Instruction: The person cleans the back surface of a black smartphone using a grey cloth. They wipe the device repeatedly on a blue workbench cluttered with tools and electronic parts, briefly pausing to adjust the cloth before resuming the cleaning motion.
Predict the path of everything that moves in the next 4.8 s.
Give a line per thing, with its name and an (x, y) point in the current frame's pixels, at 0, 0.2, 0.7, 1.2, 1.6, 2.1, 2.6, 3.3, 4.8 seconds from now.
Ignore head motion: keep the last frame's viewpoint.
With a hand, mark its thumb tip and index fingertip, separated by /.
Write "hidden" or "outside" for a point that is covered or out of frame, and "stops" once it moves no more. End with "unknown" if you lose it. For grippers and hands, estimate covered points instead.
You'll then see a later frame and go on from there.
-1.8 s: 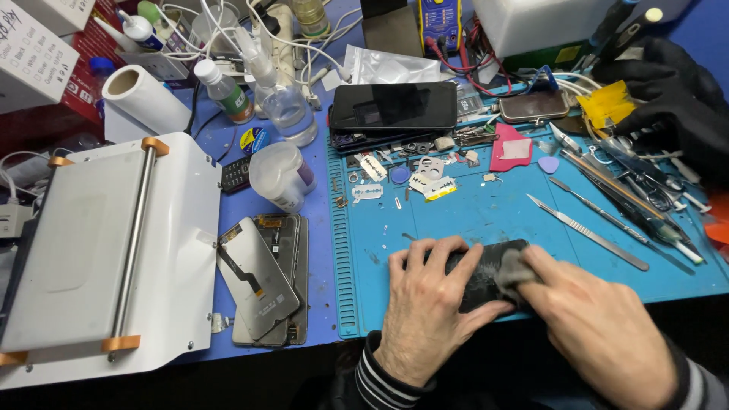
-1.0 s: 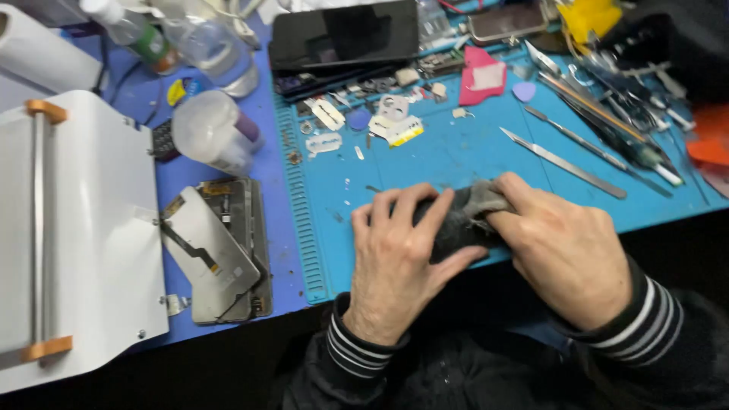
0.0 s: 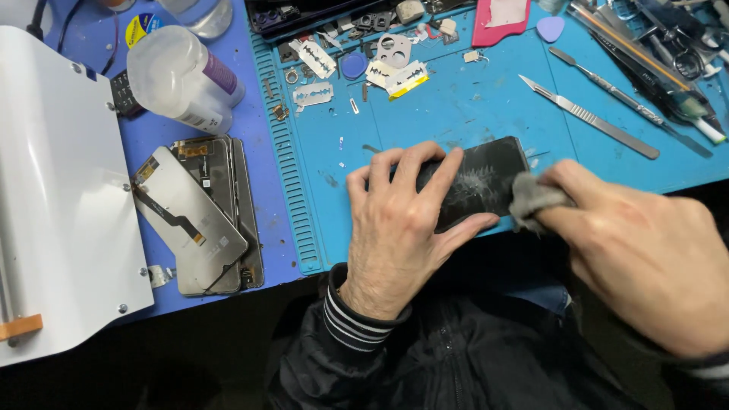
grey cloth: (533, 202) (542, 215) (531, 213) (515, 211) (498, 190) (516, 218) (518, 217) (497, 172) (518, 202)
left hand: (497, 215)/(457, 154) (497, 216)/(458, 155) (497, 216)/(459, 153) (496, 221)/(456, 152) (494, 227)/(455, 152) (488, 227)/(452, 153) (485, 222)/(448, 142) (483, 223)/(449, 158) (487, 222)/(455, 160)
right hand: (567, 223)/(550, 220) (572, 231)/(558, 231) (565, 233)/(550, 229) (556, 241)/(543, 235) (540, 218)/(525, 214) (548, 235)/(540, 236) (558, 237)/(542, 234) (535, 212)/(529, 215) (566, 228)/(551, 233)

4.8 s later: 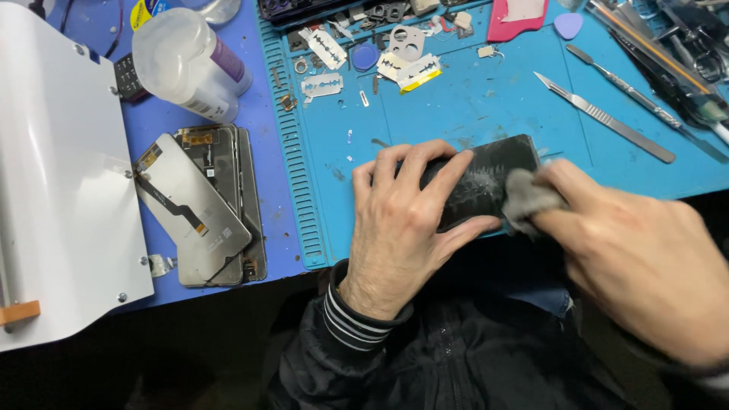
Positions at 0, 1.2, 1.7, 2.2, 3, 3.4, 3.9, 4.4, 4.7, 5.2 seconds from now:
grey cloth: (527, 200) (547, 209) (543, 190) (538, 183) (614, 217) (573, 215) (562, 213) (566, 211) (563, 210) (557, 205)
right hand: (575, 230)/(560, 233) (580, 226)/(558, 220) (575, 216)/(565, 219) (581, 220)/(569, 223) (575, 248)/(607, 235) (582, 224)/(586, 235) (569, 220)/(561, 223) (574, 219)/(565, 220) (566, 217)/(563, 220) (561, 212)/(547, 209)

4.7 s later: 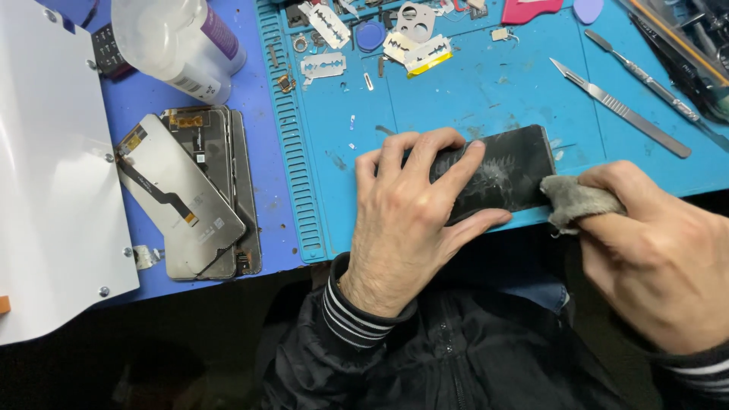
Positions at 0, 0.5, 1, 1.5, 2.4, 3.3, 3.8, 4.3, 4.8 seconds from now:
grey cloth: (575, 202) (570, 197) (569, 195) (560, 189) (572, 204) (577, 211) (576, 208) (572, 199) (571, 202)
right hand: (578, 209)/(575, 213) (574, 204)/(559, 201) (575, 205)/(572, 209) (578, 201)/(573, 211) (579, 211)/(568, 211) (586, 218)/(576, 219) (580, 213)/(562, 206) stops

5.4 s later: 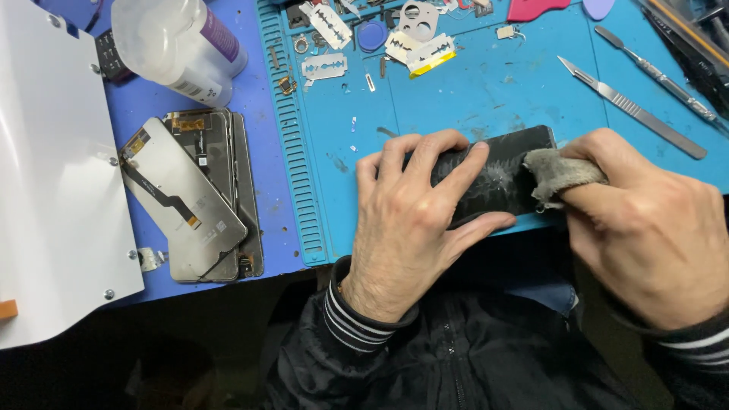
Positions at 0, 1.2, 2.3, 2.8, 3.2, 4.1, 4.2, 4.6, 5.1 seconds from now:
grey cloth: (558, 175) (561, 170) (573, 191) (570, 180) (551, 150) (565, 217) (551, 162) (565, 209) (606, 226)
right hand: (577, 196)/(572, 201) (577, 191)/(574, 197) (578, 196)/(559, 184) (577, 186)/(568, 190) (580, 176)/(564, 176) (583, 243)/(567, 230) (577, 206)/(572, 208) (605, 240)/(577, 239) (611, 226)/(616, 234)

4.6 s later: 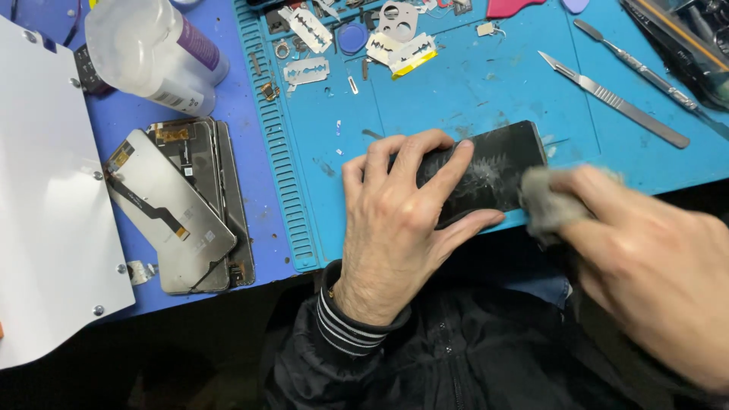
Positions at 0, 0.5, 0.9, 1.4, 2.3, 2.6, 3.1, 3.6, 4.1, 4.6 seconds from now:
grey cloth: (551, 203) (591, 219) (555, 197) (554, 192) (563, 200) (559, 193) (548, 194) (552, 198) (565, 201) (567, 194)
right hand: (591, 233)/(563, 233) (596, 219)/(601, 227) (568, 206)/(562, 210) (567, 205)/(561, 210) (572, 207)/(564, 216) (566, 198)/(562, 213) (561, 198)/(560, 213) (570, 200)/(553, 202) (568, 204)/(567, 214) (573, 204)/(560, 208)

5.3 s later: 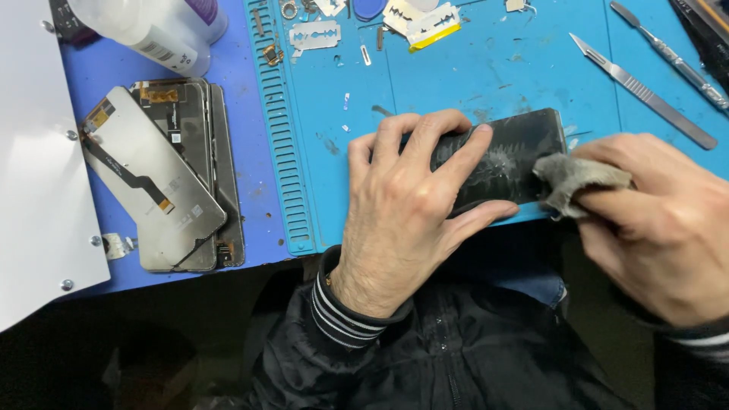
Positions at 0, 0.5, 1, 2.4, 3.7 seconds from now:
grey cloth: (575, 181) (579, 177) (585, 183) (631, 211) (609, 208)
left hand: (515, 208)/(486, 133) (517, 206)/(485, 132) (521, 205)/(488, 130) (532, 211)/(497, 134) (532, 208)/(489, 131)
right hand: (578, 191)/(576, 196) (586, 195)/(574, 196) (593, 201)/(584, 202) (570, 238)/(600, 218) (619, 240)/(583, 191)

